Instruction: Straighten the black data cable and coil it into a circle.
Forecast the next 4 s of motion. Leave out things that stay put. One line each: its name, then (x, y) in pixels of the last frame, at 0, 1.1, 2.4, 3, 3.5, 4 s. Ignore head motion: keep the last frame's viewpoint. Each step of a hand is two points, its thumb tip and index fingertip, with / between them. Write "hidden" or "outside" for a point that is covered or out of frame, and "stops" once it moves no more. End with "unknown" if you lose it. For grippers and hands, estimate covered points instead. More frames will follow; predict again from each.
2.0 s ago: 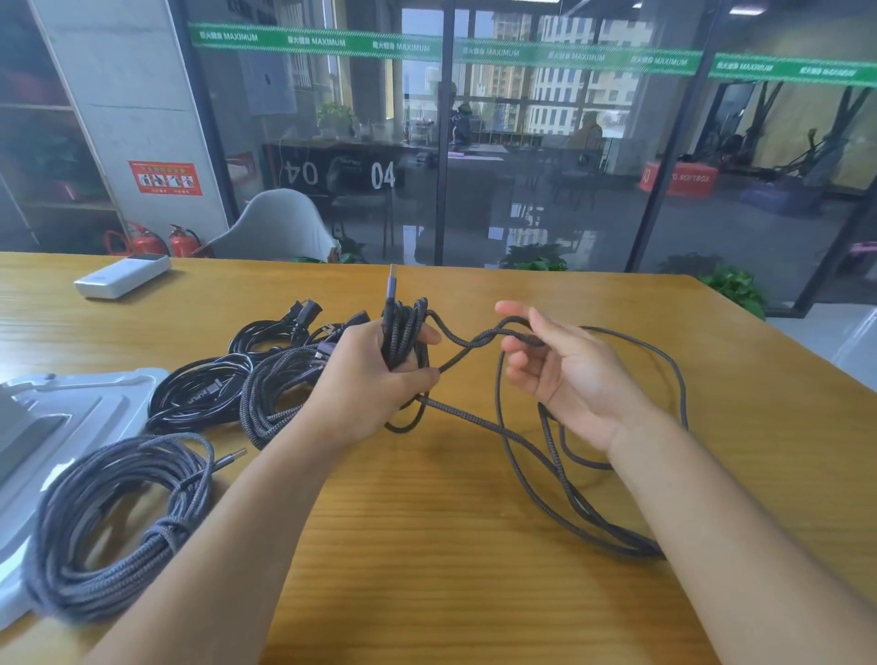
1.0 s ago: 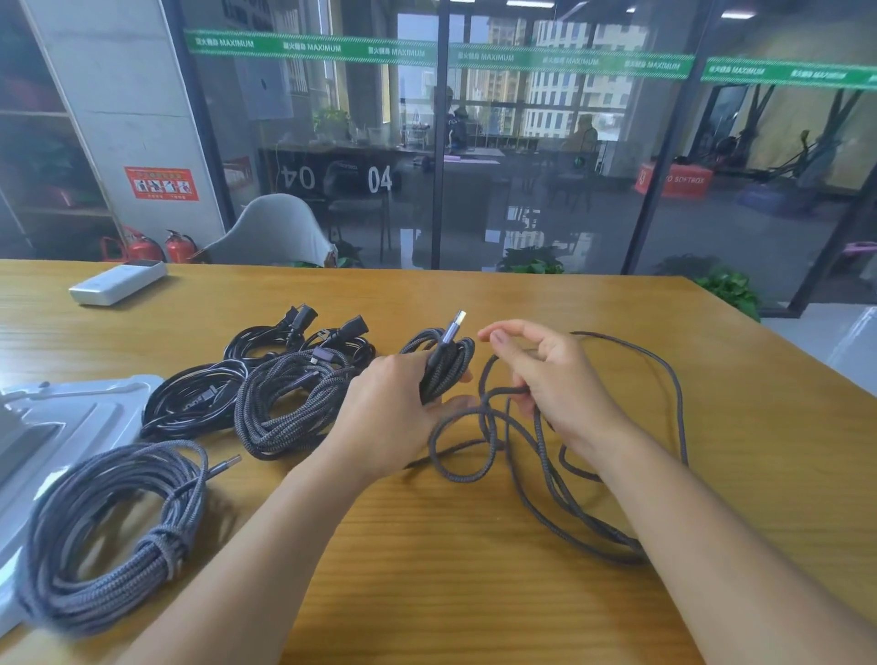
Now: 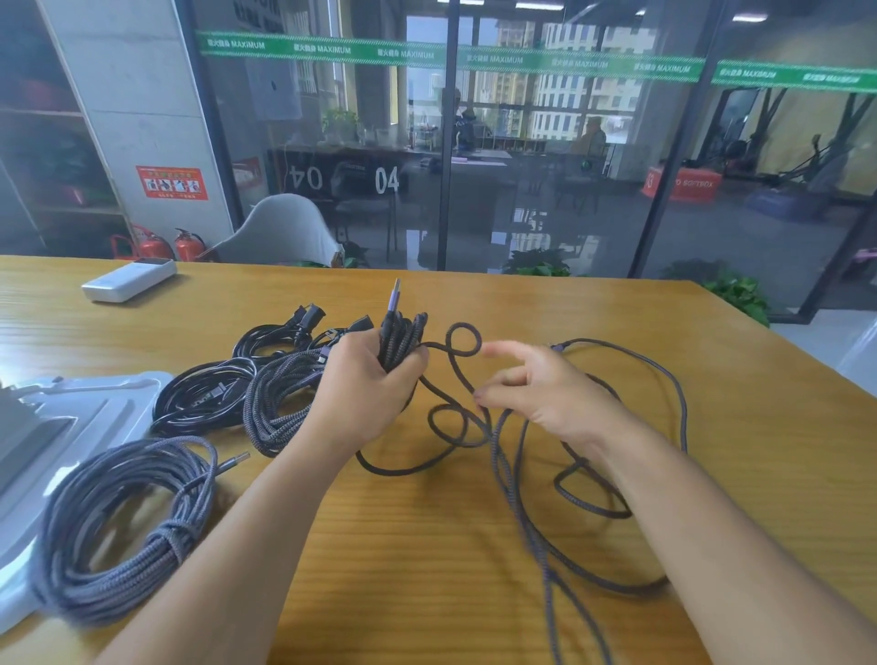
black braided data cable: (400, 340) (383, 335) (424, 357) (450, 381) (450, 377) (434, 370)
left hand: (421, 349)/(393, 379) (405, 337)/(390, 363) (407, 308)/(434, 342) (436, 328)/(449, 374) (464, 354)/(465, 398) (427, 333)/(437, 373)
right hand: (470, 392)/(470, 349) (610, 288)/(575, 315) (596, 342)/(552, 300) (509, 396)/(518, 423) (484, 330)/(483, 372) (447, 375)/(451, 405)

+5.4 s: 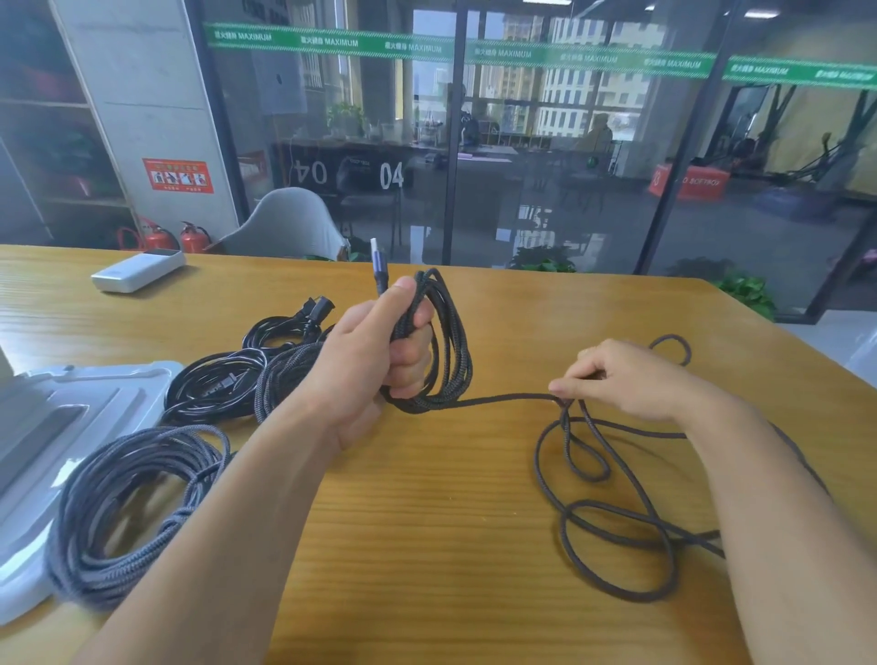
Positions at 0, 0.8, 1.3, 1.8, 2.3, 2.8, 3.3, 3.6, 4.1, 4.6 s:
black braided data cable: (445, 340) (442, 336) (441, 338) (459, 359) (410, 331) (441, 353) (385, 321) (390, 323) (406, 327) (429, 330)
left hand: (408, 282)/(416, 327) (473, 342)/(435, 377) (463, 347)/(459, 373) (485, 369)/(481, 400) (432, 338)/(417, 370) (464, 369)/(444, 398) (409, 322)/(407, 355) (413, 322)/(412, 353) (430, 329)/(425, 361) (456, 331)/(450, 362)
right hand: (545, 384)/(556, 406) (517, 331)/(495, 333) (471, 394)/(476, 392) (524, 325)/(510, 317) (545, 321)/(520, 335) (510, 373)/(532, 355) (586, 305)/(550, 313) (563, 303)/(588, 342) (639, 279)/(565, 263) (493, 392)/(497, 423)

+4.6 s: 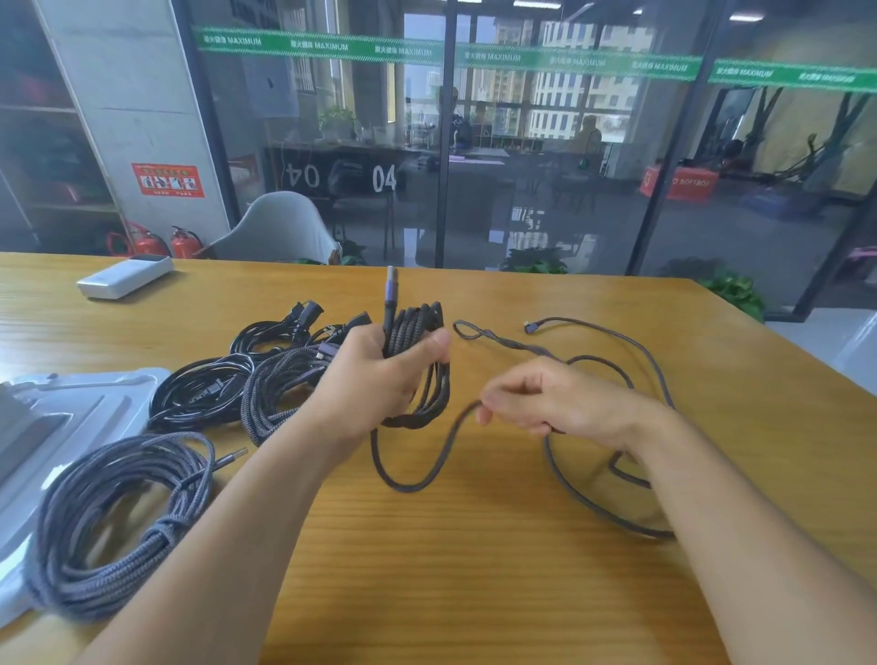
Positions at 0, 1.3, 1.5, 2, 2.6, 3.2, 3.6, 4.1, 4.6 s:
black braided data cable: (415, 333) (405, 325) (406, 321) (437, 343) (434, 355) (410, 340) (378, 332) (388, 337) (447, 375)
left hand: (442, 334)/(437, 365) (429, 306)/(453, 347) (436, 312)/(419, 371) (412, 294)/(405, 335) (461, 371)/(414, 392) (442, 348)/(430, 375) (408, 339)/(397, 363) (417, 347)/(401, 374) (472, 408)/(442, 426)
right hand: (480, 394)/(485, 425) (451, 358)/(432, 396) (431, 383)/(429, 438) (464, 408)/(512, 437) (507, 332)/(488, 359) (560, 328)/(549, 340) (613, 330)/(606, 331) (532, 385)/(548, 372) (582, 286)/(530, 277)

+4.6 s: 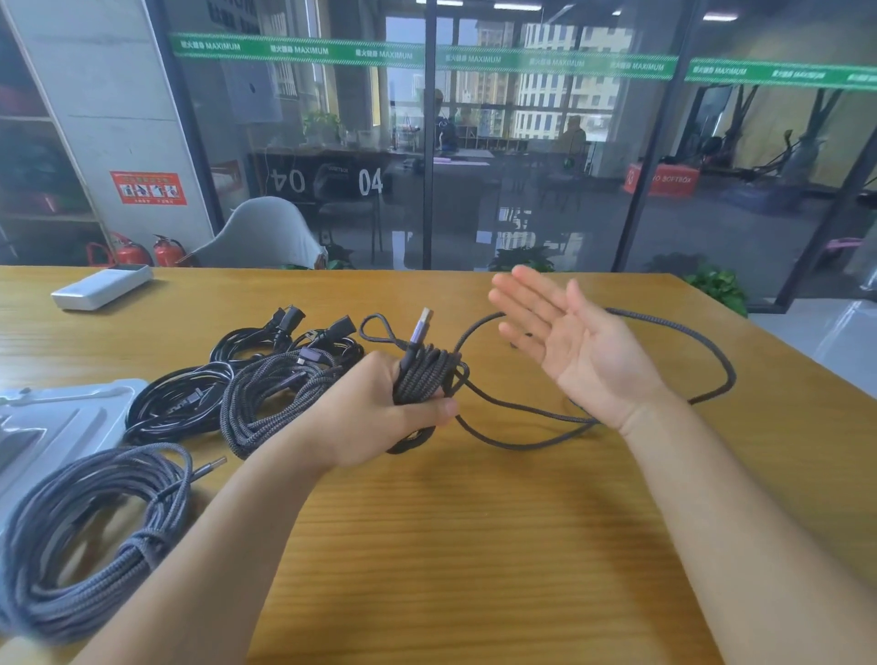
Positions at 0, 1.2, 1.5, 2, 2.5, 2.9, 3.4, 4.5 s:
black braided data cable: (425, 376) (388, 342) (410, 362) (403, 358) (402, 348) (399, 350) (362, 321) (379, 351)
left hand: (452, 409)/(420, 427) (420, 365)/(389, 387) (446, 385)/(417, 408) (434, 375)/(420, 401) (436, 364)/(424, 383) (431, 370)/(413, 384) (401, 325)/(397, 345) (409, 371)/(365, 387)
right hand: (558, 283)/(507, 276) (477, 354)/(454, 379) (451, 359)/(438, 357) (527, 297)/(520, 287) (476, 344)/(462, 338) (493, 326)/(479, 339) (450, 377)/(449, 396) (535, 364)/(520, 340)

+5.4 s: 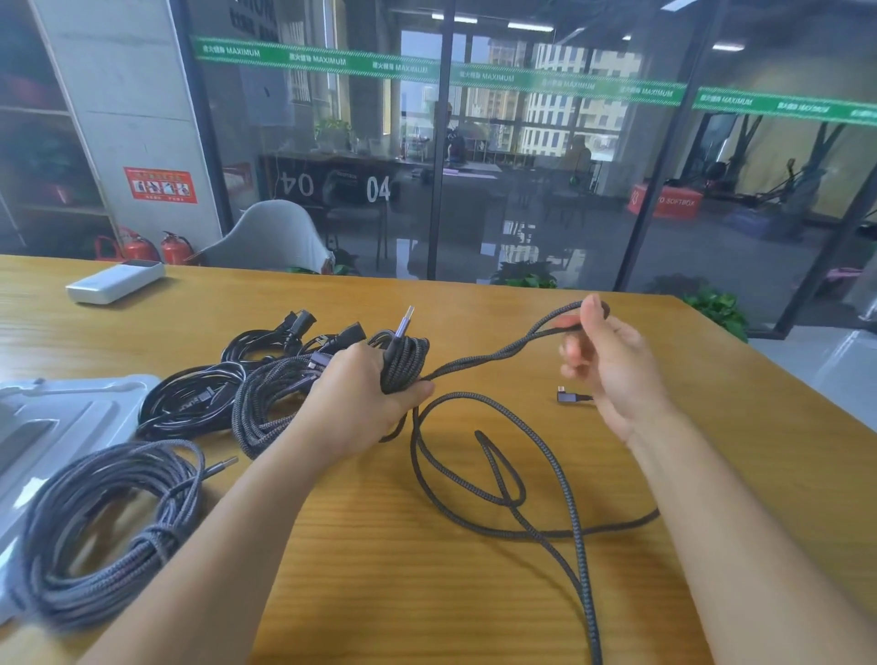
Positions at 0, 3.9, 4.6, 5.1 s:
black braided data cable: (401, 363) (428, 379) (429, 378) (389, 351)
left hand: (428, 382)/(391, 399) (441, 403)/(416, 420) (455, 399)/(419, 423) (410, 336)/(397, 371)
right hand: (582, 299)/(556, 326) (475, 347)/(467, 353) (500, 383)/(461, 353) (489, 390)/(509, 424)

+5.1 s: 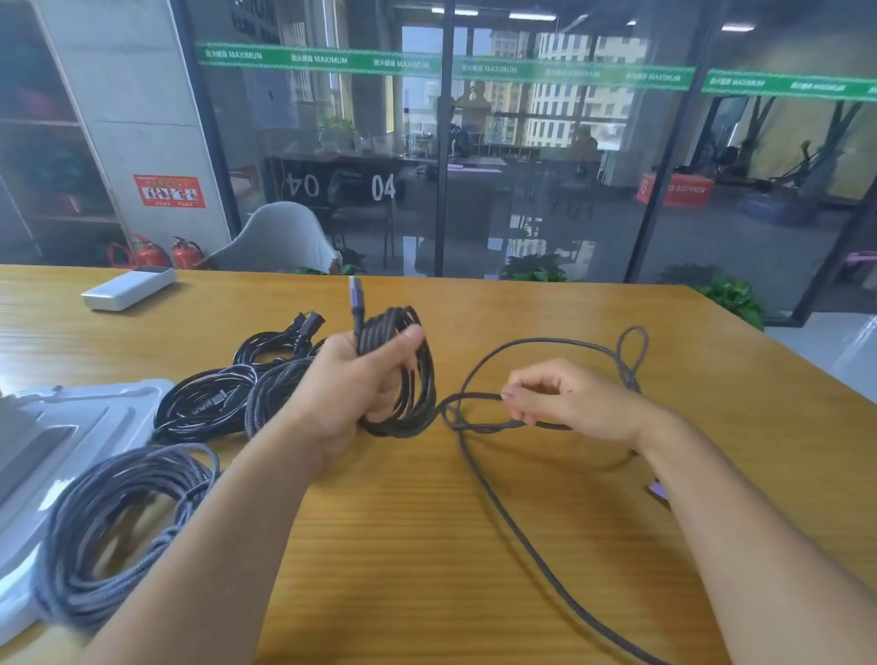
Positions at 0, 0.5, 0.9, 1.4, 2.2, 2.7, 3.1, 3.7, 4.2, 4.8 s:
black braided data cable: (397, 350) (423, 369) (425, 361) (398, 340) (349, 317) (360, 324) (385, 329) (408, 342) (388, 336) (363, 323)
left hand: (418, 334)/(406, 370) (456, 382)/(445, 416) (466, 357)/(433, 410) (436, 354)/(405, 390) (376, 317)/(356, 369) (396, 315)/(422, 346) (421, 334)/(426, 370) (440, 359)/(428, 400) (416, 349)/(411, 403) (396, 326)/(411, 366)
right hand: (499, 387)/(520, 421) (483, 370)/(547, 394) (500, 338)/(469, 373) (458, 376)/(449, 386) (587, 331)/(592, 303) (499, 396)/(528, 409) (468, 389)/(442, 385) (494, 355)/(466, 441) (529, 339)/(539, 307) (468, 416)/(478, 416)

